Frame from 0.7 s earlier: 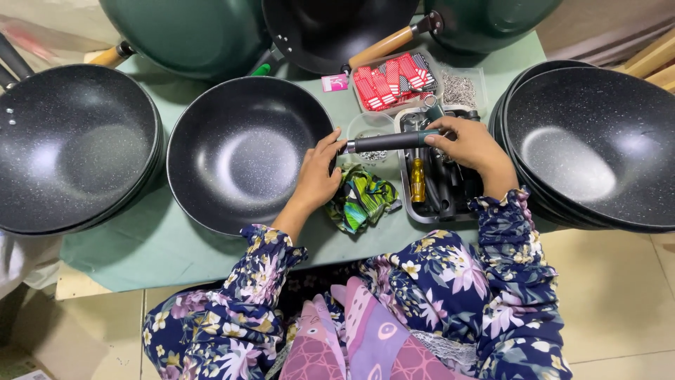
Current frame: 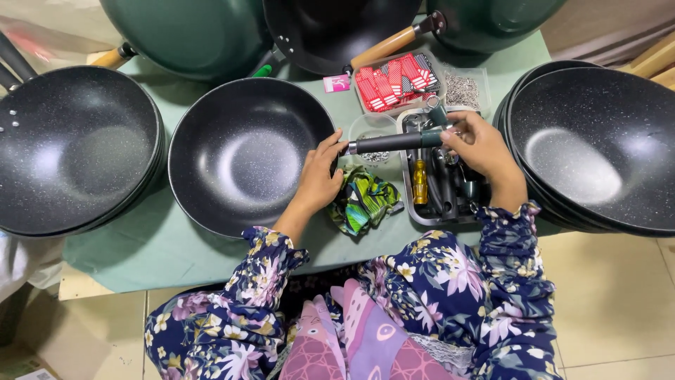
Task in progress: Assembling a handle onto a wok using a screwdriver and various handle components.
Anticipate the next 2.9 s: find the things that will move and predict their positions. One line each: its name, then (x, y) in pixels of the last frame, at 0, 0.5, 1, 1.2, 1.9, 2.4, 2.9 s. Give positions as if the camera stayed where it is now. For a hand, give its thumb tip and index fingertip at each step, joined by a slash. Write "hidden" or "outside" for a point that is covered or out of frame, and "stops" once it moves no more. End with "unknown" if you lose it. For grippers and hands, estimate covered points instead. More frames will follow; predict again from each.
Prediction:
right hand: (443, 135)/(450, 115) (455, 126)/(448, 122) (452, 135)/(449, 129) (453, 134)/(450, 131) (450, 140)/(454, 119) (446, 141)/(451, 119) (447, 133)/(447, 125)

